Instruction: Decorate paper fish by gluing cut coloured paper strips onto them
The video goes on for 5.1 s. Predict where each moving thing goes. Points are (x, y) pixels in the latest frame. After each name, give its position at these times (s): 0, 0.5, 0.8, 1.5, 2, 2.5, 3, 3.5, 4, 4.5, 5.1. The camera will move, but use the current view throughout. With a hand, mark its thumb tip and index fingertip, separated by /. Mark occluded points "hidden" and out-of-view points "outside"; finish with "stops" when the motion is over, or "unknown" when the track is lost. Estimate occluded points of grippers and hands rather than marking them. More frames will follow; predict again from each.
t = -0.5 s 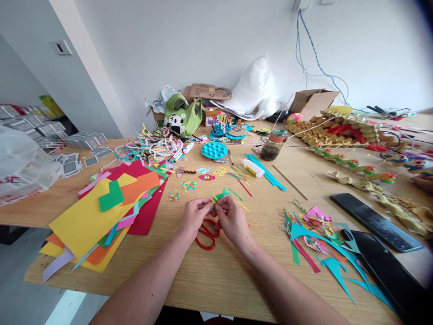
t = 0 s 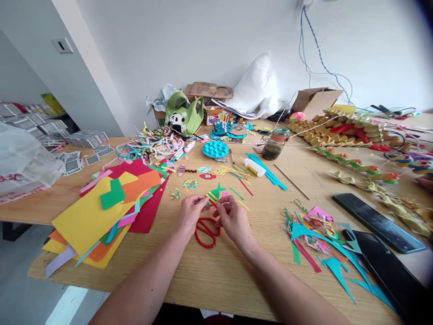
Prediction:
green paper fish with stripes: (214, 195) (213, 194) (213, 194) (219, 199) (216, 198) (217, 198) (216, 197) (212, 196) (208, 192) (208, 189) (207, 188)
right hand: (216, 203)/(218, 205) (215, 203)/(221, 203) (215, 200)/(218, 205) (213, 203)/(217, 212) (212, 204)/(217, 213) (213, 205)/(220, 214) (214, 205)/(220, 213) (219, 204)/(220, 208) (218, 202)/(220, 208) (244, 190)/(243, 190) (245, 186)/(246, 186)

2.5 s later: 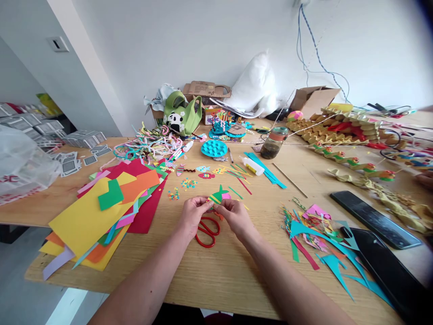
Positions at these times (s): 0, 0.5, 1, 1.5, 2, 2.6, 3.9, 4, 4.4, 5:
green paper fish with stripes: (216, 198) (215, 197) (212, 195) (207, 191) (207, 189) (206, 187) (210, 192) (211, 192) (207, 191) (210, 193)
red paper strip: (245, 186) (245, 186) (245, 186) (245, 186) (245, 186) (245, 186) (246, 189) (248, 190) (245, 190) (252, 192)
left hand: (216, 202)/(214, 203) (215, 200)/(214, 203) (214, 202)/(213, 201) (212, 200)/(209, 199) (211, 199)/(208, 198) (210, 196)/(207, 198) (213, 199)/(209, 202) stops
right hand: (212, 204)/(219, 213) (213, 205)/(219, 213) (218, 203)/(219, 208) (217, 202)/(219, 207) (243, 189)/(242, 189) (244, 185)/(246, 185) (239, 181)/(243, 181) (239, 182)/(242, 183) (243, 183)/(243, 188) (245, 178)/(243, 179)

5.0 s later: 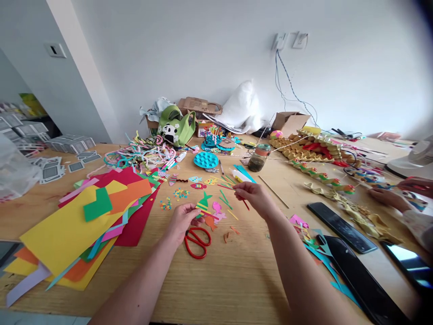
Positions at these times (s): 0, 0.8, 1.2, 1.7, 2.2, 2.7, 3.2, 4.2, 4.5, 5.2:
red paper strip: (244, 200) (208, 209) (205, 210) (204, 211) (207, 211) (208, 211) (208, 211) (209, 215) stops
right hand: (235, 189)/(233, 189) (213, 208)/(210, 209) (213, 209)/(208, 210) (212, 210)/(208, 212) (210, 210)/(215, 219) (210, 211)/(214, 220) (209, 211)/(213, 220) (207, 213)/(219, 223) (206, 212)/(218, 222) (204, 214)/(214, 225)

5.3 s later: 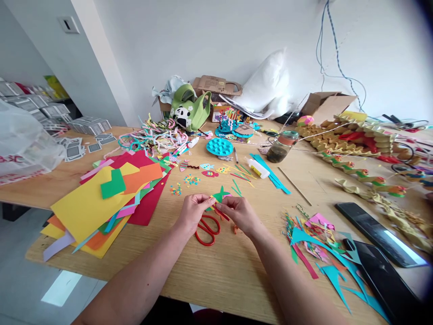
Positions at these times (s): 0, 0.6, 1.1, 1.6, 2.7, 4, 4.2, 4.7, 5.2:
green paper fish with stripes: (217, 198) (218, 198) (217, 197) (216, 196) (210, 191) (211, 191) (213, 192) (216, 197) (217, 198)
red paper strip: (222, 214) (222, 213) (221, 212) (219, 211) (217, 203) (217, 204) (218, 205) (218, 212) (218, 211)
red paper strip: (239, 177) (239, 177) (239, 177) (239, 177) (239, 177) (242, 177) (239, 195) (224, 210) (221, 207)
left hand: (218, 200)/(215, 204) (219, 201)/(218, 203) (219, 200)/(216, 202) (216, 199)/(214, 198) (211, 193)/(207, 193) (212, 194)/(209, 194) (212, 194)/(210, 194) (216, 197)/(214, 195) (218, 198)/(217, 197)
right hand: (214, 203)/(225, 215) (216, 203)/(226, 215) (216, 202)/(223, 213) (216, 202)/(223, 215) (227, 191)/(223, 196) (241, 171)/(239, 175) (237, 185)/(236, 188) (223, 197)/(225, 191) (223, 200)/(226, 191)

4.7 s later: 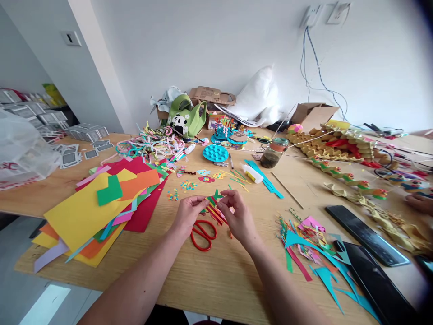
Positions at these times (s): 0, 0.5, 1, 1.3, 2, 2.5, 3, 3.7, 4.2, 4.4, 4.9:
right hand: (219, 202)/(220, 196) (219, 204)/(222, 196) (218, 204)/(222, 194) (217, 204)/(221, 196) (218, 206)/(220, 204) (218, 206)/(221, 203) (218, 206)/(220, 204) (217, 204)/(215, 208) (212, 206)/(214, 216) stops

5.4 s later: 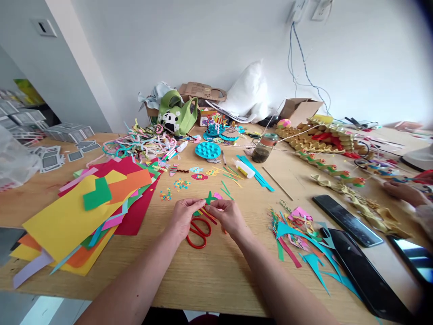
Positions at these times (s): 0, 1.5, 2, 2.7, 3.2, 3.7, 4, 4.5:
green paper fish with stripes: (206, 202) (197, 195) (197, 194) (201, 197) (209, 204) (203, 199) (206, 201) (208, 202)
red paper strip: (208, 217) (203, 206) (202, 206) (206, 209) (211, 217) (208, 211) (208, 214) (209, 215)
red paper strip: (213, 215) (208, 203) (207, 202) (210, 205) (215, 213) (212, 207) (212, 211) (212, 211)
yellow paper strip: hidden (231, 205) (233, 206) (232, 205) (217, 204) (222, 195) (212, 203) (212, 206)
left hand: (208, 202)/(206, 201) (199, 195)/(197, 194) (198, 195)/(195, 194) (202, 197)/(199, 197) (210, 203)/(209, 203) (203, 198)/(202, 198) (206, 200)/(205, 200) (210, 203)/(208, 202)
right hand: (205, 205)/(206, 215) (239, 208)/(238, 208) (235, 203)/(235, 204) (233, 203)/(231, 205) (217, 205)/(218, 209) (223, 198)/(222, 202) (215, 201)/(214, 206) (214, 204)/(212, 209)

